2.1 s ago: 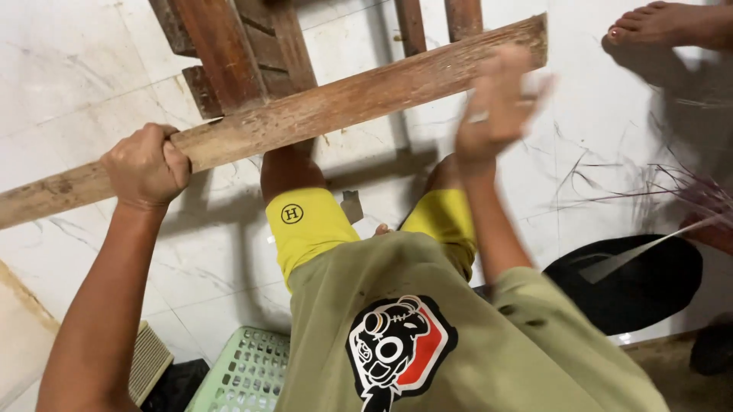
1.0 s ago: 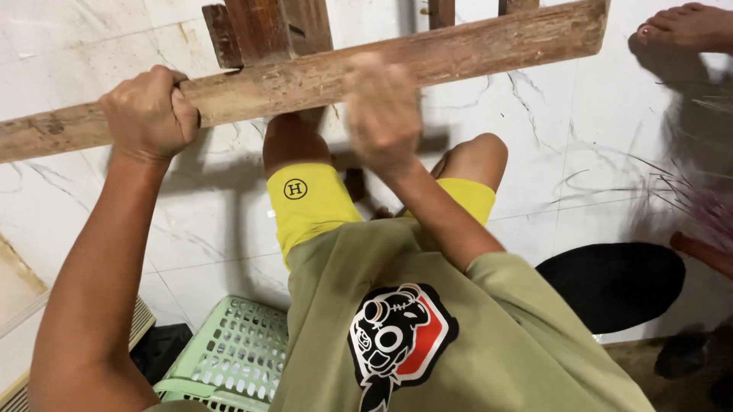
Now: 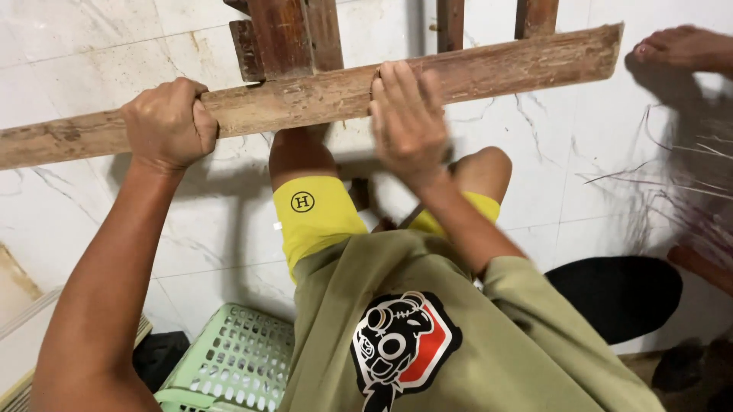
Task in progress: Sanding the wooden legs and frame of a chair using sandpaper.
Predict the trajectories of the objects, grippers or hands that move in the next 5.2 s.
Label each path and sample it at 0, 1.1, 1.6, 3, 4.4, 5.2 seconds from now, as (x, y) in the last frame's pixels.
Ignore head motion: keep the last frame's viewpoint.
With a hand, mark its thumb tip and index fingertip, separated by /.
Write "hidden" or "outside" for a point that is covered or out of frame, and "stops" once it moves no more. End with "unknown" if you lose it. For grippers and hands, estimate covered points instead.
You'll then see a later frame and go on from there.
small folded sandpaper piece: (384, 80) (608, 30) (607, 47) hidden hidden (627, 71)
right hand: (384, 102)/(387, 79) (561, 57)/(578, 30) (567, 66)/(577, 45) (577, 69)/(595, 45) (559, 60)/(583, 36) (576, 93)/(595, 70)

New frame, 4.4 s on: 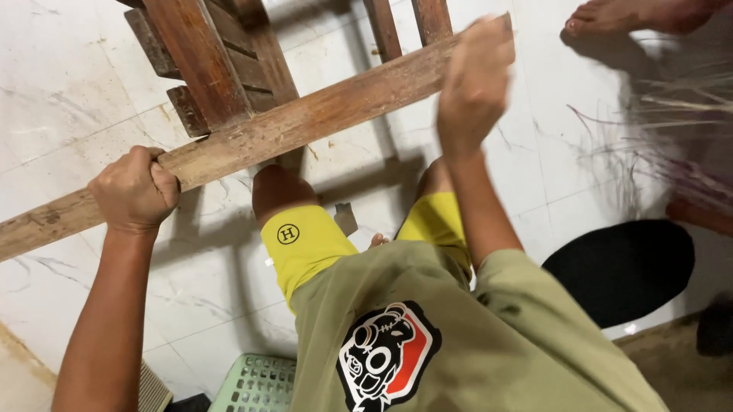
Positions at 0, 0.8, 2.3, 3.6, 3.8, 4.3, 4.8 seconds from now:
small folded sandpaper piece: hidden (516, 50) hidden (478, 64) hidden hidden hidden
right hand: (460, 55)/(470, 30) (481, 79)/(489, 56) (474, 59)/(473, 37) (470, 56)/(477, 32) (469, 51)/(477, 29) (481, 39)/(477, 32) (486, 48)/(495, 29)

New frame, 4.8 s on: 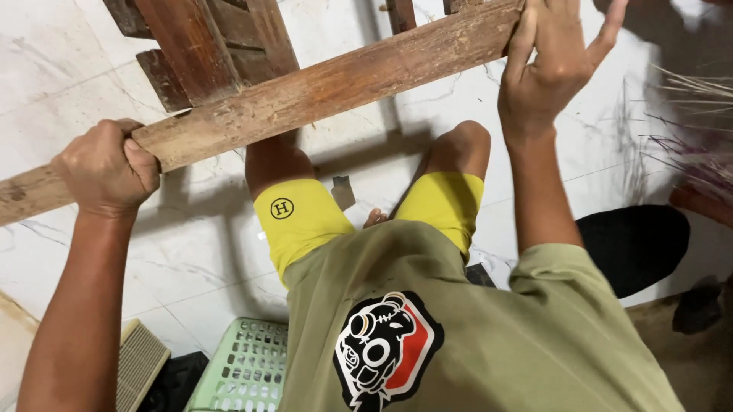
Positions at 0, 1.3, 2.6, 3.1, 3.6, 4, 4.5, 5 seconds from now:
long wooden plank: (226, 125) (209, 128) (210, 127) (209, 125) (213, 129) (211, 125) (213, 123) (219, 123)
left hand: (129, 143)/(137, 130) (121, 141)/(128, 137) (122, 141)/(125, 138) (122, 141)/(123, 138) (127, 139)/(124, 140) (121, 139)/(122, 139) (120, 137)/(126, 136) (123, 136)/(132, 131)
right hand: (523, 21)/outside (292, 114)/(286, 98) (271, 143)/(255, 129) (288, 132)/(279, 117) (322, 121)/(316, 101) (386, 102)/(376, 82) (466, 79)/(449, 53) (452, 74)/(458, 63)

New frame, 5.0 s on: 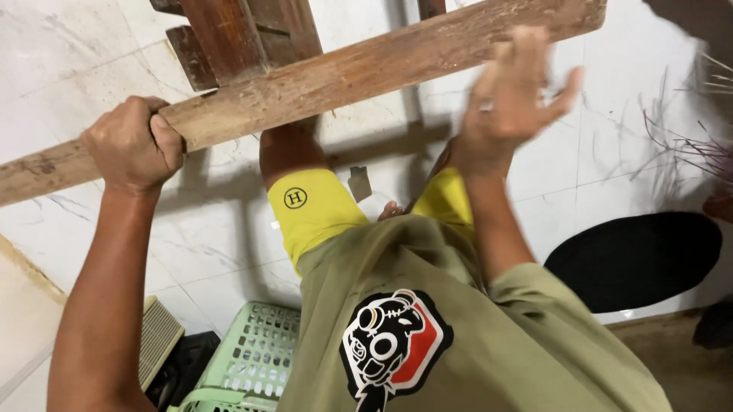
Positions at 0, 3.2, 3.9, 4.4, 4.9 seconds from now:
right hand: (492, 63)/(501, 52) (562, 39)/(571, 10) (555, 4)/outside (535, 42)/(537, 19) (491, 53)/(503, 27)

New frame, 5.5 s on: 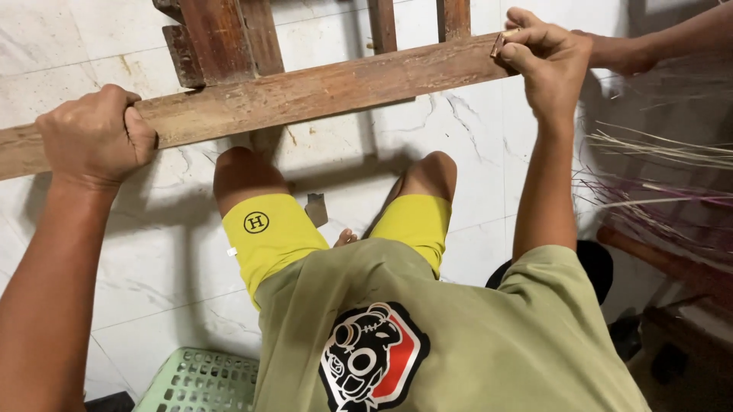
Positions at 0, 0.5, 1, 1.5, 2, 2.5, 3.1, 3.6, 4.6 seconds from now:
small folded sandpaper piece: (499, 48) (512, 47) (515, 43) (413, 66) (389, 71) (444, 54) (438, 51) (404, 76) (453, 74)
left hand: (129, 113)/(128, 109) (129, 114)/(135, 103) stops
right hand: (504, 44)/(509, 32) (495, 30)/(504, 13) (497, 21)/(495, 16) (406, 49)/(417, 39) (373, 57)/(385, 51) (419, 43)/(431, 32) (435, 47)/(429, 42) (397, 58)/(405, 52) (442, 65)/(438, 68)

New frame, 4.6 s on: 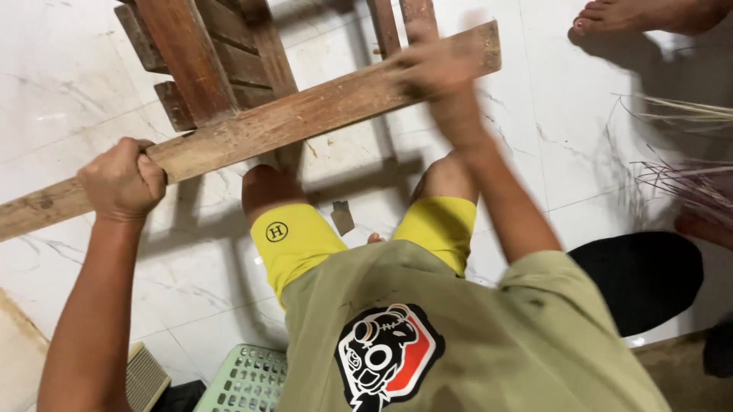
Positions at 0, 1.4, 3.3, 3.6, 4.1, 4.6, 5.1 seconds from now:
small folded sandpaper piece: (410, 82) (376, 99) hidden hidden hidden (477, 58) hidden
right hand: (397, 75)/(392, 80) (369, 83)/(376, 95) (461, 94)/(455, 66) (440, 116)/(394, 93) (423, 94)/(426, 86) (483, 66)/(488, 48) (417, 118)/(414, 104)

